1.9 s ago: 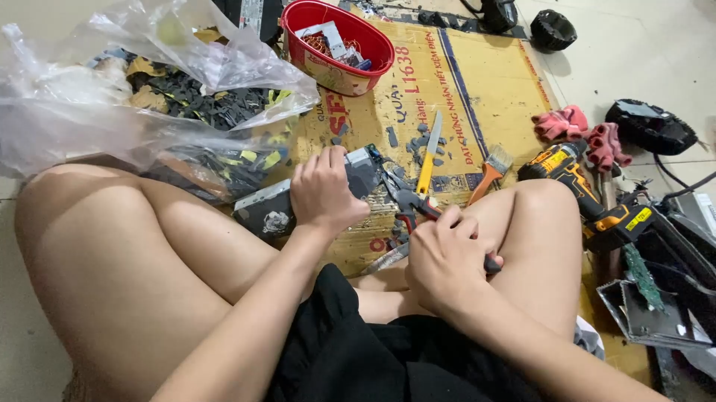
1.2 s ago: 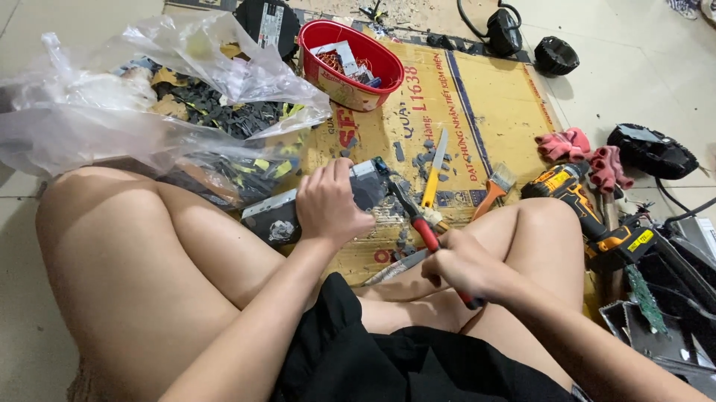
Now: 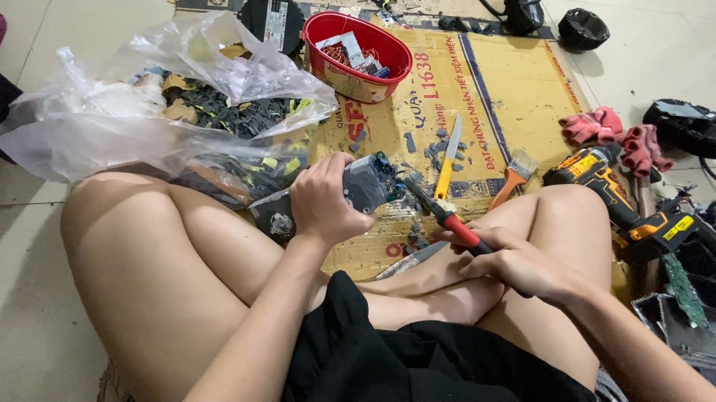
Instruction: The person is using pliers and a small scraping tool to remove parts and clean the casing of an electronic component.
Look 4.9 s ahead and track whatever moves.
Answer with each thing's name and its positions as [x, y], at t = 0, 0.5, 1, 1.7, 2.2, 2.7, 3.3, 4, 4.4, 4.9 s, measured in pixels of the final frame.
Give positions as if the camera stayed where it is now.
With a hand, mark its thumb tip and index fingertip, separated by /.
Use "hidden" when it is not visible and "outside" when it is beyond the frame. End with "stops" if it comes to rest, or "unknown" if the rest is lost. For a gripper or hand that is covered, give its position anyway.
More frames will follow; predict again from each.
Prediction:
red and black pliers: [445, 218] [457, 217] [449, 225] [443, 225] [455, 235] [431, 258] [417, 267] [418, 263] [463, 181] [461, 170]
dark grey rectangular electronic casing: [320, 199] [320, 200] [326, 204] [322, 202] [322, 216] [331, 216] stops
small screwdriver with beige wrapped handle: [443, 208] [443, 208] [443, 208] [443, 208] [443, 208] [443, 208] [443, 208] [443, 208] [443, 208] [431, 191]
small blue component fragment: hidden hidden hidden hidden [414, 181] [386, 202] [365, 211] hidden hidden hidden
left hand: [365, 205]/[355, 165] [368, 206]/[355, 165] [368, 215]/[361, 174] [373, 208]/[359, 168] [371, 224]/[360, 191] [377, 203]/[383, 197] [360, 207]/[367, 212] [201, 123]/[179, 90] [234, 173]/[221, 142] [369, 240]/[350, 192]
right hand: [455, 277]/[460, 269] [472, 278]/[464, 267] [476, 283]/[464, 259] [455, 268]/[461, 277] [475, 270]/[468, 287] [439, 301]/[430, 314] [427, 313]/[401, 324] [420, 296]/[397, 302] [455, 209]/[460, 213] [422, 228]/[430, 219]

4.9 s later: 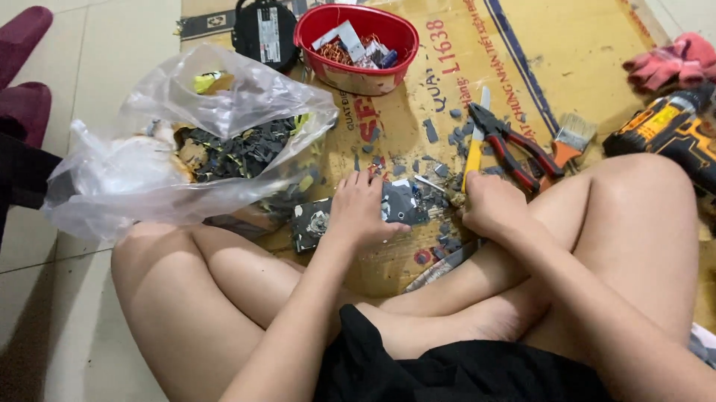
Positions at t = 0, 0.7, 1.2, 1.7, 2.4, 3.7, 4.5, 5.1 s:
small screwdriver with beige wrapped handle: [454, 197] [459, 210] [454, 204] [448, 229] [450, 227] [461, 215] [455, 195] [453, 186]
left hand: [406, 234]/[379, 184] [412, 220]/[390, 180] stops
right hand: [466, 210]/[475, 197] [441, 242]/[446, 235] [443, 238]/[455, 218] [443, 266]/[447, 241] [443, 263]/[445, 242] [446, 249]/[449, 233] [456, 238]/[453, 227] [456, 231]/[449, 227]

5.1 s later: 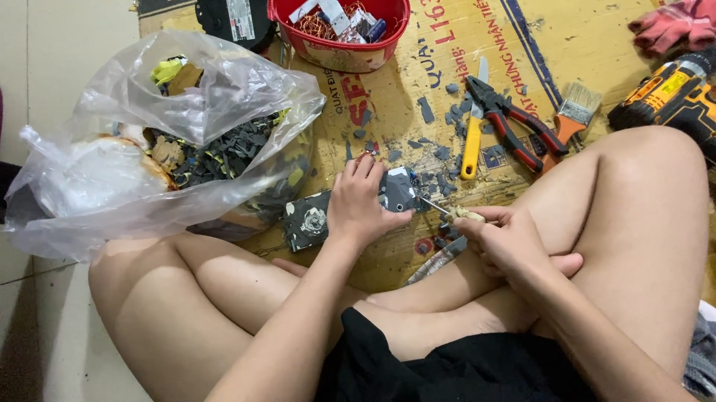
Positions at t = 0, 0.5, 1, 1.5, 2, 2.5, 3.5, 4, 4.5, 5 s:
small screwdriver with beige wrapped handle: [456, 213] [452, 216] [441, 204] [449, 234] [450, 231] [459, 223] [434, 234] [458, 236] [453, 230] [447, 229]
right hand: [461, 222]/[454, 218] [451, 223]/[452, 213] [440, 219]/[443, 203] [449, 259]/[450, 234] [449, 247]/[451, 227] [475, 224]/[471, 237] [440, 256]/[445, 232] [458, 250]/[463, 232] [450, 238]/[455, 222] [442, 240]/[448, 221]

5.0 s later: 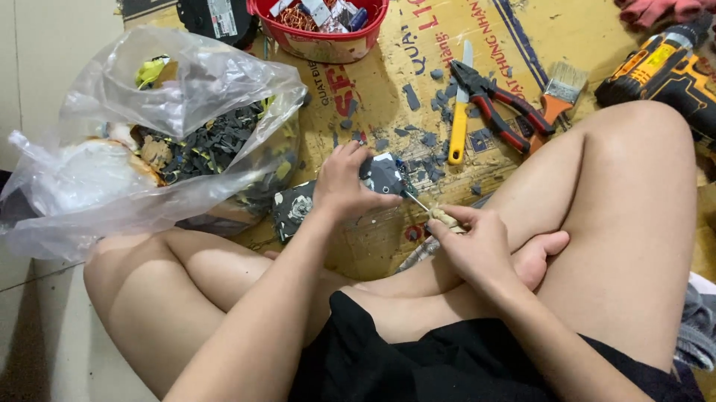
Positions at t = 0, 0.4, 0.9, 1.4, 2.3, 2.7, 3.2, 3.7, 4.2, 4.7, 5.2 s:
small screwdriver with beige wrapped handle: [435, 213] [438, 208] [444, 189] [443, 198] [431, 196] [450, 193] [443, 199] [428, 216] [408, 213] [414, 212] [430, 202]
right hand: [429, 224]/[436, 205] [436, 215]/[431, 211] [449, 182]/[459, 188] [449, 194]/[464, 195] [439, 192]/[453, 194] [465, 189]/[473, 200] [451, 199]/[450, 206] [431, 214]/[430, 215] [405, 230]/[413, 206] [413, 214]/[408, 215] [428, 208]/[424, 204]

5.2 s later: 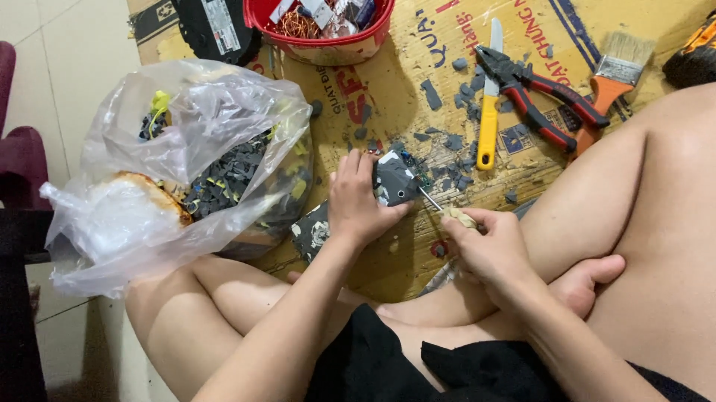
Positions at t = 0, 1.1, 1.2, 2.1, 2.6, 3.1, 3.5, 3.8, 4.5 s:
dark grey rectangular electronic casing: [356, 207] [354, 205] [353, 203] [354, 199] [362, 221] [360, 228] [355, 230] [356, 229] [350, 228]
small screwdriver with beige wrapped handle: [450, 212] [454, 195] [451, 198] [456, 202] [479, 222] [470, 216] [463, 222] [460, 220] [431, 190]
left hand: [404, 207]/[378, 164] [396, 204]/[376, 162] [397, 204]/[376, 161] [403, 197]/[378, 157] [409, 233]/[398, 183] [390, 180]/[389, 193] stops
right hand: [447, 221]/[443, 213] [453, 197]/[450, 204] [447, 205]/[449, 202] [437, 211]/[448, 196] [475, 235]/[481, 231] [470, 224]/[470, 232] [471, 222]/[480, 252] [465, 216]/[478, 247] [440, 189]/[450, 204]

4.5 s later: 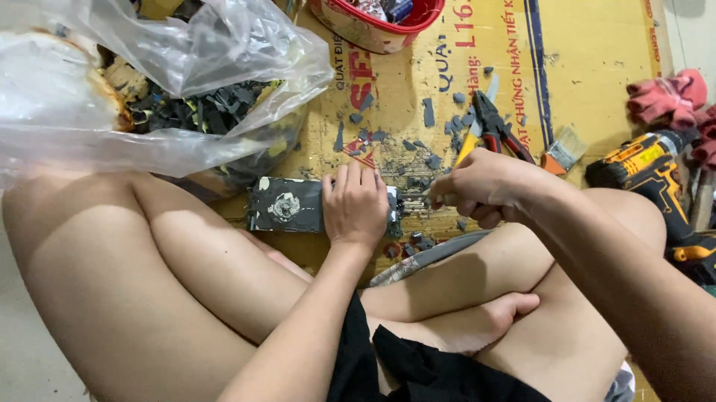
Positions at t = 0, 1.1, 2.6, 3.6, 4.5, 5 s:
dark grey rectangular electronic casing: [322, 208] [335, 207] [339, 212] [329, 211] [334, 220] [336, 218]
small screwdriver with beige wrapped handle: [432, 195] [499, 215] [439, 217] [435, 201] [448, 221] [450, 247]
left hand: [375, 174]/[371, 182] [397, 203]/[401, 187] [392, 192]/[385, 194] [385, 189]/[375, 193] [390, 202]/[380, 199] [388, 198]/[382, 201]
right hand: [440, 197]/[446, 212] [508, 220]/[495, 232] [445, 222]/[431, 224] [443, 198]/[436, 208] [451, 229]/[445, 224] [458, 253]/[460, 280]

